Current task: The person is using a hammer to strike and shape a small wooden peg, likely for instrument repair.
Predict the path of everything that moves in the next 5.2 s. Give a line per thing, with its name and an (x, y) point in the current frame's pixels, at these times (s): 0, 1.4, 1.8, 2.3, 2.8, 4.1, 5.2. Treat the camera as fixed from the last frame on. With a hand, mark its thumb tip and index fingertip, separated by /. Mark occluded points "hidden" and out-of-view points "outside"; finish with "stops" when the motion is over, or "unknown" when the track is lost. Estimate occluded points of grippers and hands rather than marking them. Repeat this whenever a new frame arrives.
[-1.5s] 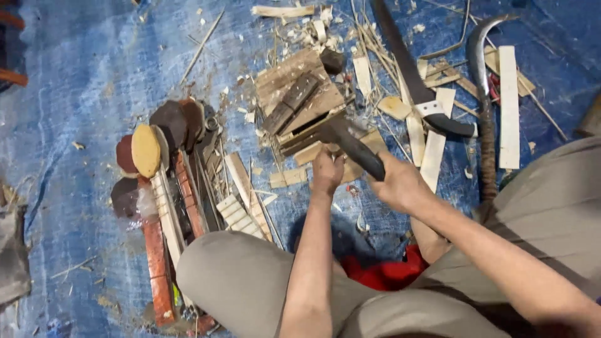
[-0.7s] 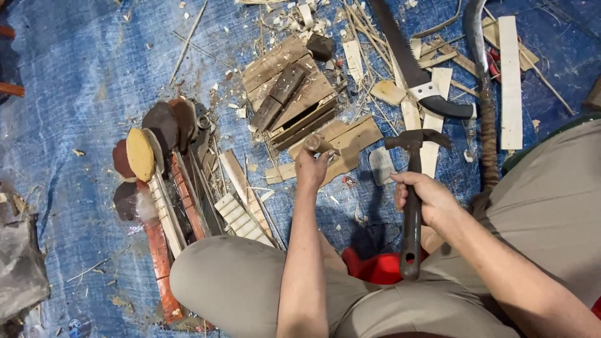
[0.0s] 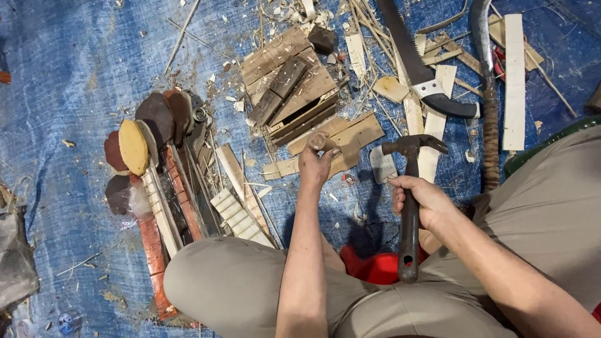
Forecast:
claw hammer with dark handle: (410, 195) (407, 146) (378, 161) (394, 152) (369, 156) (433, 192) (416, 186)
wooden-handled chisel: (320, 144) (329, 142) (327, 141) (329, 141) (331, 140) (319, 136) (321, 131)
left hand: (336, 152)/(326, 136) (345, 147)/(337, 140) (334, 142)/(335, 140) (340, 148)/(335, 143) (346, 149)/(337, 146) (332, 139)/(319, 128) (333, 137)/(325, 127)
right hand: (390, 179)/(403, 186) (377, 179)/(383, 166) (384, 181)/(393, 170) (385, 172)/(394, 160) (370, 174)/(380, 165) (411, 175)/(420, 178) (395, 187)/(402, 185)

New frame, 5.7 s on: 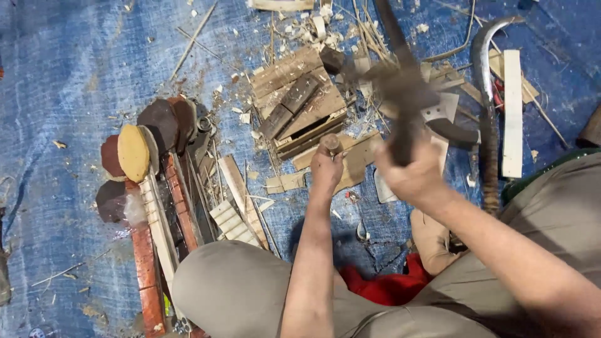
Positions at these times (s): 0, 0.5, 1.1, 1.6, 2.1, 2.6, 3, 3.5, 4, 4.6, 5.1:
claw hammer with dark handle: (404, 136) (505, 101) (450, 95) (380, 164) (439, 201) (431, 201) (432, 204) (425, 207) (424, 208) (460, 137) (370, 152)
left hand: (342, 152)/(336, 142) (345, 150)/(337, 139) (340, 157)/(334, 140) (337, 152)/(334, 146) (332, 150)/(321, 135) (339, 154)/(328, 140) (338, 154)/(327, 140) (340, 154)/(328, 140) (341, 154)/(330, 141) (340, 156)/(339, 142) (339, 155)/(336, 145)
right hand: (383, 155)/(389, 150) (439, 99)/(453, 83) (385, 129)/(402, 122) (373, 187)/(379, 176) (417, 189)/(424, 189) (410, 189)/(419, 191) (411, 191)/(420, 193) (405, 198)/(412, 199) (405, 200)/(411, 200) (415, 175)/(430, 157) (371, 178)/(372, 163)

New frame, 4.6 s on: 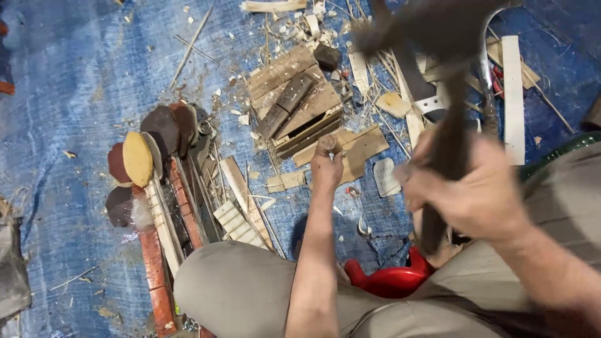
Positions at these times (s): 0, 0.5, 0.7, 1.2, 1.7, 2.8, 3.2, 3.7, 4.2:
claw hammer with dark handle: (449, 141) (365, 154) (446, 95) (372, 160) (462, 183) (447, 256) (402, 231) (422, 235) (453, 216)
wooden-handled chisel: (329, 145) (332, 144) (328, 144) (329, 145) (307, 139) (232, 126) (210, 146) (224, 118) (248, 98)
left hand: (338, 158)/(336, 143) (337, 156)/(333, 147) (335, 157)/(329, 141) (338, 156)/(333, 151) (322, 147)/(302, 133) (253, 136)/(228, 121) (234, 151)/(209, 138) (249, 129)/(225, 109) (270, 115)/(248, 94)
right hand: (406, 181)/(419, 162) (366, 181)/(367, 166) (384, 143)/(392, 125) (363, 185)/(370, 170) (441, 170)/(444, 167) (417, 231)/(432, 241) (378, 220)/(389, 227) (402, 227)/(411, 232) (431, 212)/(438, 212)

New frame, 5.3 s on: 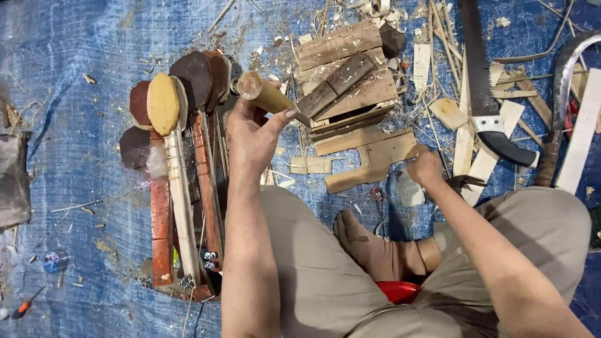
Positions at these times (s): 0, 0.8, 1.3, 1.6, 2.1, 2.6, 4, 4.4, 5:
wooden-handled chisel: (270, 98) (280, 95) (285, 97) (278, 96) (286, 94) (281, 96) (275, 96) (284, 94) (286, 93)
left hand: (298, 113)/(279, 87) (306, 111)/(291, 87) (310, 116)/(293, 89) (304, 116)/(287, 86) (309, 113)/(293, 87) (306, 114)/(292, 89) (301, 113)/(287, 87) (306, 115)/(294, 89) (308, 115)/(296, 85)
right hand: (411, 160)/(415, 147) (395, 156)/(391, 134) (389, 144)/(392, 137) (483, 95)/(481, 98) (362, 148)/(362, 144) (372, 142)/(374, 140) (448, 111)/(447, 111) (415, 125)/(416, 127) (516, 73)/(515, 59)

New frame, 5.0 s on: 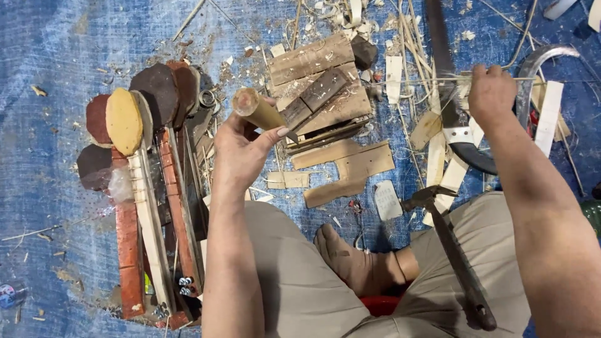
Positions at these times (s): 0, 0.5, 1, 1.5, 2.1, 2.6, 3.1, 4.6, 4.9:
claw hammer with dark handle: (453, 249) (453, 249) (447, 248) (449, 251) (452, 249) (449, 245) (454, 247) (463, 269) (409, 218)
wooden-handled chisel: (263, 114) (267, 111) (332, 130) (341, 153) (333, 152) (334, 151) (333, 150) (345, 149) (339, 150)
left hand: (287, 137)/(273, 106) (287, 128)/(274, 103) (336, 147)/(333, 124) (349, 162)/(343, 140) (341, 161)/(334, 140) (341, 157)/(333, 137) (344, 159)/(334, 138) (357, 156)/(344, 139) (350, 158)/(341, 138)
right hand: (479, 86)/(478, 72) (418, 175)/(418, 160) (418, 216)/(429, 199) (419, 215)/(427, 199) (423, 214)/(430, 194) (422, 210)/(429, 193) (427, 212)/(432, 194) (412, 213)/(430, 188) (384, 197)/(393, 168)

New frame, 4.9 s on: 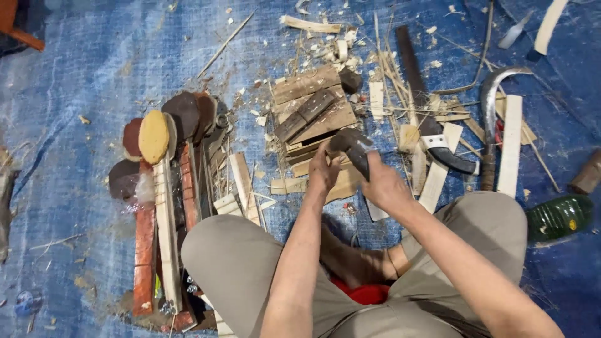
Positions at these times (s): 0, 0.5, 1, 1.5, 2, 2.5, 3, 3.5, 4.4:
claw hammer with dark handle: (368, 167) (379, 186) (399, 160) (428, 138) (390, 163) (388, 169) (433, 234) (430, 234) (426, 236)
right hand: (367, 182)/(373, 157) (360, 181)/(369, 165) (379, 165)/(389, 159) (383, 141)/(390, 141) (372, 167)/(382, 153) (378, 173)/(384, 159) (414, 215)/(421, 215) (414, 214)/(419, 214) (411, 217)/(415, 216)

